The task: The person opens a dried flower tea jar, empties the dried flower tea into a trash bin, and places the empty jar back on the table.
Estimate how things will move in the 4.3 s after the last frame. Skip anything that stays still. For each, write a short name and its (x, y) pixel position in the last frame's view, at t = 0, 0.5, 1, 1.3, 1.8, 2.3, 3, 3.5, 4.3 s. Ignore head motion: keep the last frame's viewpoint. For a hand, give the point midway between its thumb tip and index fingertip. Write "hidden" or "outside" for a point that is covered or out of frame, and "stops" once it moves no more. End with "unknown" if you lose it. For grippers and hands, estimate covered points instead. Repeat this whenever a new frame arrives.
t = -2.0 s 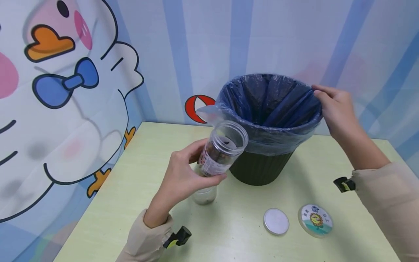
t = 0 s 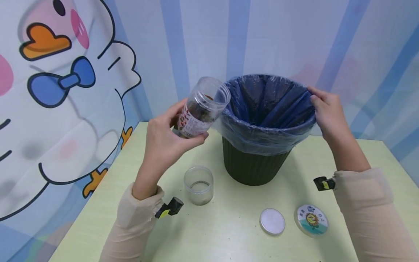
clear plastic jar with floral label: (202, 109) (204, 104) (208, 100) (208, 97) (211, 94) (216, 90) (218, 88) (219, 84) (224, 84)
dried flower tea: (199, 114) (199, 110) (202, 106) (202, 102) (205, 97) (211, 92) (216, 91) (222, 90) (236, 94)
left hand: (200, 119) (201, 114) (203, 109) (202, 105) (203, 101) (207, 96) (210, 92) (213, 88) (219, 84)

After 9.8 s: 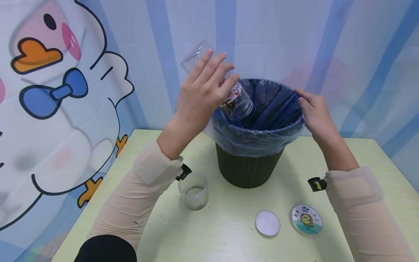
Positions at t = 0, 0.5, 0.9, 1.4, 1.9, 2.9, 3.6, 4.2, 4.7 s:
clear plastic jar with floral label: (219, 82) (220, 82) (225, 78) (231, 81) (230, 81) (221, 80) stops
dried flower tea: (228, 107) (229, 107) (241, 95) (249, 85) (249, 84) (237, 101) (236, 101) (236, 106) (236, 107)

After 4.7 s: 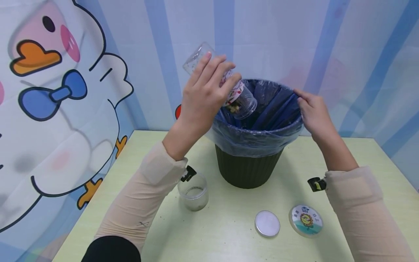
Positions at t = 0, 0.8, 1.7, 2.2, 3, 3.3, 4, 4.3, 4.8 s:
clear plastic jar with floral label: (221, 82) (222, 81) (230, 84) (231, 84) (225, 85) (223, 85) (226, 86) (228, 83) (229, 78)
left hand: (227, 77) (227, 77) (239, 82) (240, 83) (229, 81) (224, 79) (220, 84) stops

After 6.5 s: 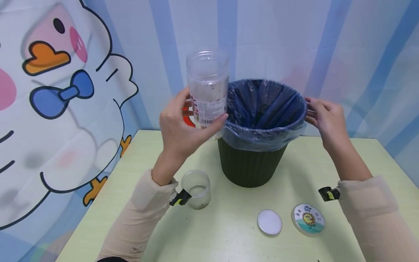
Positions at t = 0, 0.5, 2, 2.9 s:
clear plastic jar with floral label: (209, 91) (216, 117) (239, 186) (239, 190)
left hand: (212, 104) (217, 126) (238, 186) (238, 191)
right hand: (300, 101) (305, 106) (302, 121) (299, 124)

